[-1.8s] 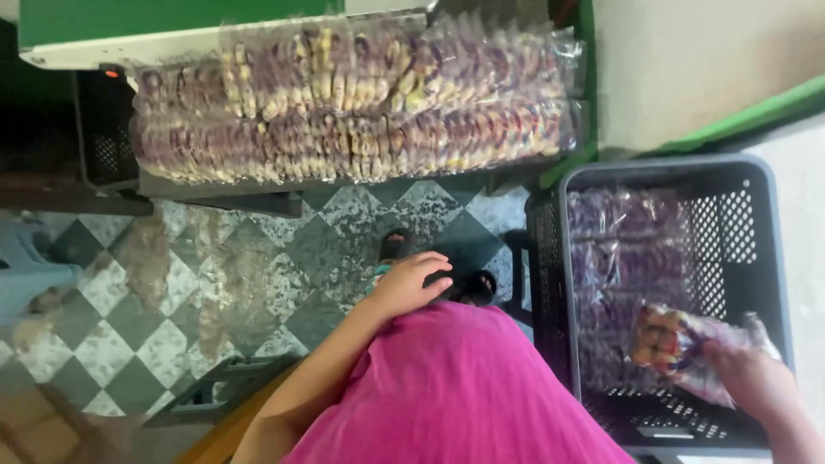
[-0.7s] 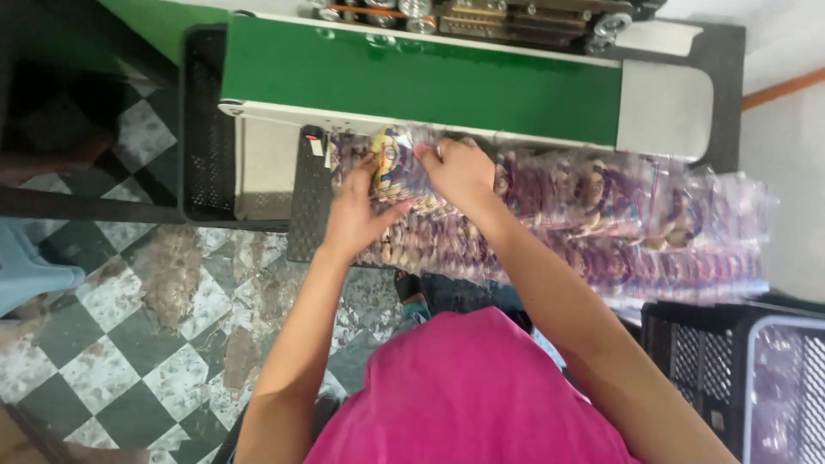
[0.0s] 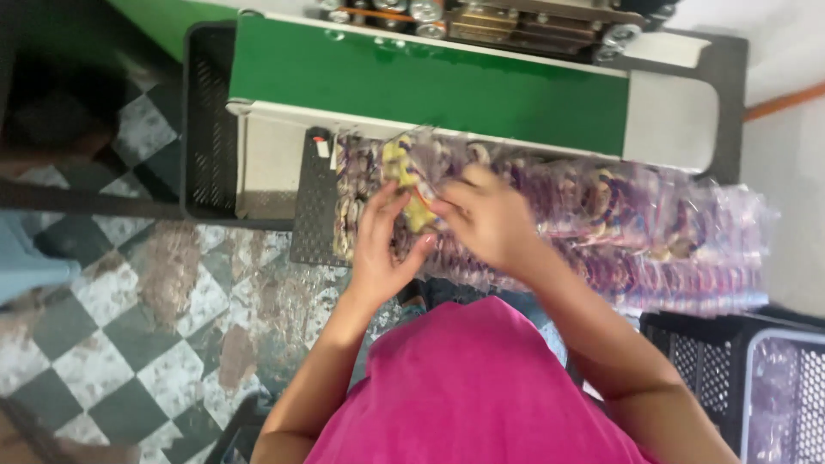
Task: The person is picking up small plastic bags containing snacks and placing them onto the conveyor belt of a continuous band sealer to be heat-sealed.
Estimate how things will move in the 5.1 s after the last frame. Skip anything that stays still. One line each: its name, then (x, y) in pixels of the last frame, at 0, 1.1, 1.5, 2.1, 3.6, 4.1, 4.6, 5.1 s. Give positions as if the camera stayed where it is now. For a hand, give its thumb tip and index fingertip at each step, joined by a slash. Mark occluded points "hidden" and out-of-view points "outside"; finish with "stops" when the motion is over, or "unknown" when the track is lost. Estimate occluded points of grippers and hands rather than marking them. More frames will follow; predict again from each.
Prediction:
clear bag of round snacks: (420, 204) outside (822, 92) (658, 69) (765, 6) stops
clear bag of round snacks: hidden hidden hidden hidden outside outside outside (728, 80)
left hand: (433, 238)/(408, 195) (754, 119)/(785, 104) (690, 86)/(690, 81) (523, 123)/(539, 107) (716, 132)/(670, 72) (700, 87)/(681, 95) (698, 87)/(708, 64) (640, 59)/(618, 60)
right hand: (435, 205)/(448, 206) (810, 124)/(823, 113) (762, 95)/(770, 98) (660, 46)/(662, 57) (697, 126)/(706, 113) (753, 95)/(758, 99) (736, 104)/(755, 82) (716, 57)/(705, 66)

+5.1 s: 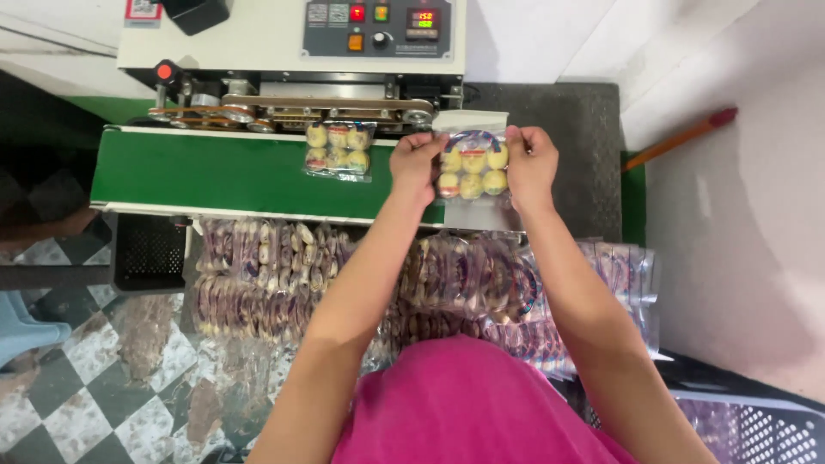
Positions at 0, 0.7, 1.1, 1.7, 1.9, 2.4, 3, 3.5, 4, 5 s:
clear bag of round snacks: (472, 165) (421, 154) (353, 174) stops
clear bag of round snacks: hidden hidden hidden (367, 266) (410, 250) (446, 193) (471, 152) (427, 145) (279, 155) (279, 155)
clear bag of round snacks: hidden hidden hidden hidden hidden hidden hidden hidden (244, 294) (455, 195)
left hand: (446, 135)/(432, 136) (253, 289)/(243, 271) (247, 282)/(240, 276) (370, 260)/(326, 235) (381, 216)/(381, 219) (416, 188)/(419, 167) (435, 132)/(419, 133) (246, 289)/(232, 260) (268, 276)/(271, 271) (419, 181)/(427, 165)
right hand: (516, 127)/(512, 135) (475, 118)/(478, 119) (417, 199)/(415, 199) (397, 250)/(414, 226) (438, 213)/(444, 209) (477, 187)/(479, 169) (511, 119)/(508, 126) (472, 113)/(482, 117) (343, 305)/(331, 264) (500, 179)/(497, 167)

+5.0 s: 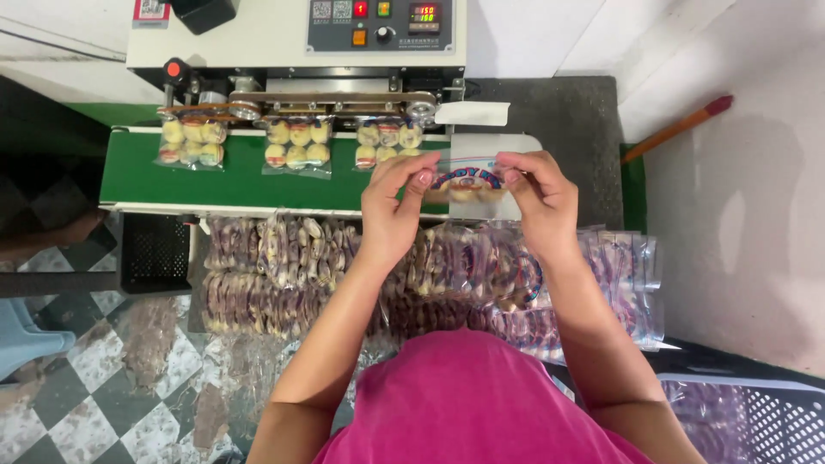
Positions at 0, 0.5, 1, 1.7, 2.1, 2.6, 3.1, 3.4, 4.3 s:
clear bag of round snacks: (467, 180) (487, 156) (441, 140) (371, 150) stops
clear bag of round snacks: hidden hidden hidden hidden (353, 258) (428, 230) (450, 176) (468, 161) (435, 139)
left hand: (428, 173)/(435, 157) (455, 128)/(439, 127) (269, 255)/(261, 228) (268, 263)/(266, 262) (364, 277)/(366, 268) (406, 214)/(399, 215) (414, 176)/(418, 157) (436, 149)/(433, 146) (287, 291)/(269, 256)
right hand: (506, 169)/(502, 157) (518, 124)/(519, 128) (472, 109)/(482, 113) (395, 238)/(392, 234) (366, 288)/(368, 263) (444, 210)/(447, 208) (481, 181)/(480, 162) (501, 152)/(508, 152) (481, 107)/(485, 113)

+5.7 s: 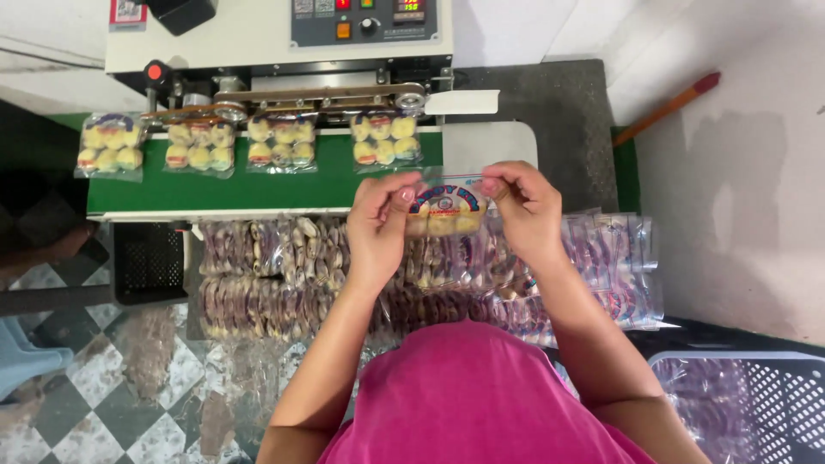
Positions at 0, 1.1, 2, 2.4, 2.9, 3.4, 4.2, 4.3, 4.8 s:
clear bag of round snacks: (446, 206) (434, 132) (274, 142) stops
clear bag of round snacks: hidden hidden (335, 293) (413, 243) (458, 183) (478, 137) (397, 135) (361, 134) (361, 134)
left hand: (404, 188)/(412, 176) (329, 183)/(328, 177) (348, 260)/(352, 253) (396, 211)/(394, 214) (416, 176)/(425, 161) (438, 118)/(422, 117) (314, 279)/(299, 261) (307, 269)/(297, 263) (371, 256)/(367, 248)
right hand: (480, 181)/(484, 175) (464, 97)/(469, 103) (357, 304)/(348, 256) (433, 215)/(442, 209) (483, 176)/(481, 162) (501, 111)/(499, 113) (457, 114)/(460, 115) (432, 133)/(433, 137) (382, 272)/(375, 243)

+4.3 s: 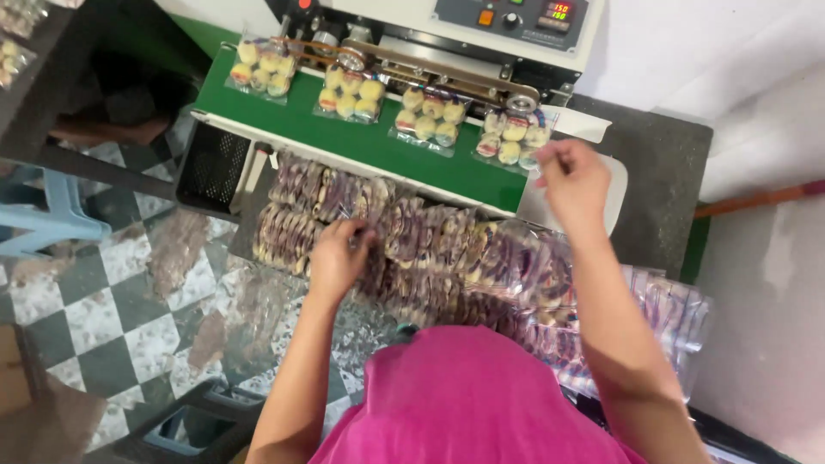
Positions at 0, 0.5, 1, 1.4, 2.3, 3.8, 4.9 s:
clear bag of round snacks: hidden (456, 252) (553, 227) (602, 182) (544, 140) (447, 74) (447, 74)
clear bag of round snacks: hidden hidden hidden hidden hidden (583, 237) (607, 143)
left hand: (373, 234)/(365, 225) (456, 243)/(453, 234) (505, 187)/(483, 194) (530, 177)/(540, 161) (433, 159)/(436, 143) (506, 199)/(505, 201) (548, 124)/(531, 119)
right hand: (546, 150)/(544, 154) (451, 261)/(455, 232) (573, 204)/(574, 209) (579, 200)/(593, 180) (570, 121)/(575, 126) (559, 213)/(565, 211) (616, 143)/(614, 146)

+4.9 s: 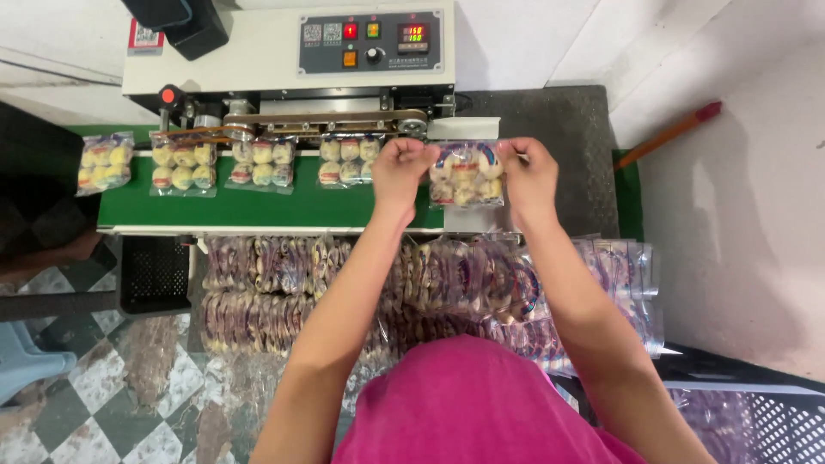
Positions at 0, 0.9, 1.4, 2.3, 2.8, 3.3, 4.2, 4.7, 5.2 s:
clear bag of round snacks: (467, 174) (415, 167) (377, 180) stops
clear bag of round snacks: hidden hidden hidden (442, 266) (447, 206) (457, 153) (387, 171) stops
clear bag of round snacks: hidden hidden hidden hidden hidden hidden (361, 306) (427, 271) (447, 219)
left hand: (437, 147)/(421, 146) (342, 316)/(333, 294) (313, 295)/(312, 295) (402, 227)/(381, 244) (420, 205)/(417, 200) (423, 152)/(410, 145) (351, 291)/(346, 293) (399, 249)/(395, 255) (412, 216)/(418, 200)
right hand: (505, 144)/(505, 146) (462, 127)/(477, 132) (439, 161)/(443, 167) (481, 224)/(507, 232) (480, 193)/(479, 188) (496, 124)/(496, 129) (380, 329)/(376, 293) (440, 250)/(448, 244) (478, 211)/(475, 203)

